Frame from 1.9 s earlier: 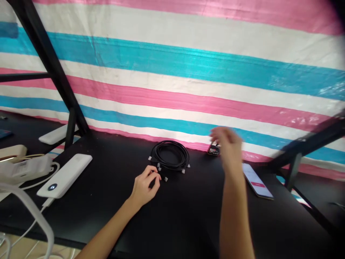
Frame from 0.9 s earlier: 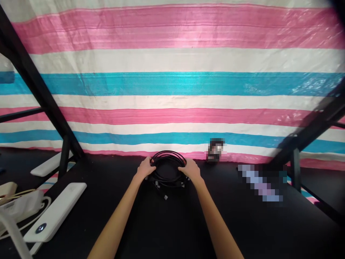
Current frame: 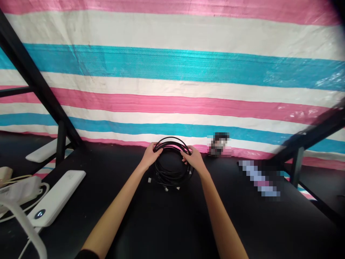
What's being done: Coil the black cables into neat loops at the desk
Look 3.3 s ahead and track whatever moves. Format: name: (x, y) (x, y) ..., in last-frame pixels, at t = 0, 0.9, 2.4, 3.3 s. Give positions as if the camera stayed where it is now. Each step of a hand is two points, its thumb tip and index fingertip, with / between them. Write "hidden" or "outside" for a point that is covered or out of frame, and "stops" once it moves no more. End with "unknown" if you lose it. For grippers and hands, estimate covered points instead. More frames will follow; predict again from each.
left hand: (164, 148)/(161, 144) (159, 165)/(151, 164) (158, 155)/(156, 151) (160, 148)/(156, 141)
right hand: (181, 152)/(182, 149) (171, 191)/(161, 164) (182, 162)/(185, 155) (184, 150)/(184, 145)

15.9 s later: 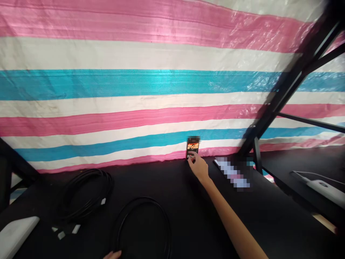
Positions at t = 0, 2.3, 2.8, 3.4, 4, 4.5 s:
single black cable: hidden (134, 231) (144, 209) outside outside hidden
right hand: (189, 159)/(189, 153) (158, 200)/(150, 207) (174, 183)/(173, 194) (212, 225)/(209, 220) unknown

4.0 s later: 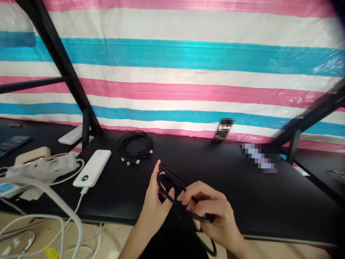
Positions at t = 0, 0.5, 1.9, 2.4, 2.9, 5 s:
single black cable: (184, 201) (158, 226) outside (252, 246) (212, 201) (206, 216)
left hand: (170, 185)/(160, 164) (151, 186)/(156, 190) (136, 194)/(138, 209) (134, 194)/(131, 210) (127, 193)/(119, 221) (83, 197)/(90, 210)
right hand: (188, 211)/(198, 238) (178, 234)/(157, 198) outside (309, 222)/(294, 208) (180, 207)/(169, 194) unknown

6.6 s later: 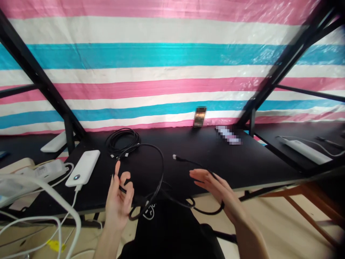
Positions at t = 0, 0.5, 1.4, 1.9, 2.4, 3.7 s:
single black cable: (167, 189) (178, 199) (192, 153) (182, 166) (182, 172) (190, 181)
left hand: (119, 174)/(118, 163) (130, 173)/(128, 161) (170, 162)/(165, 149) (141, 153)/(145, 152) (115, 161)/(123, 158) (184, 183)/(195, 179)
right hand: (208, 172)/(195, 172) (197, 218)/(190, 213) (216, 160)/(207, 159) (215, 151)/(204, 155) (261, 156)/(252, 155) (192, 178)/(192, 170)

